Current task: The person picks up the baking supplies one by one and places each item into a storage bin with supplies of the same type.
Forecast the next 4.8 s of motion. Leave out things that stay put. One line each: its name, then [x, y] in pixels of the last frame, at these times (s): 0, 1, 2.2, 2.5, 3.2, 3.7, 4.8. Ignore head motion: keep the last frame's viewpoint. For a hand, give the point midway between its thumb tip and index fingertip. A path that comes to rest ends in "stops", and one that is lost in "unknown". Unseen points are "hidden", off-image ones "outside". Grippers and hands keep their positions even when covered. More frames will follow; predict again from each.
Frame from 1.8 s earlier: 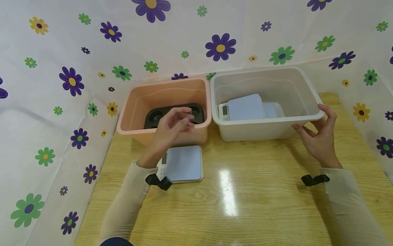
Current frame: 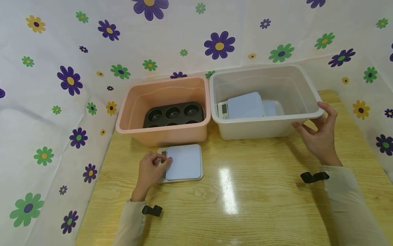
white digital kitchen scale: [180, 163] [181, 164] [185, 156] [188, 150] [210, 124] [224, 111] [250, 95]
left hand: [170, 160] [169, 159] [166, 149] [167, 144] [185, 118] [198, 105] [228, 86]

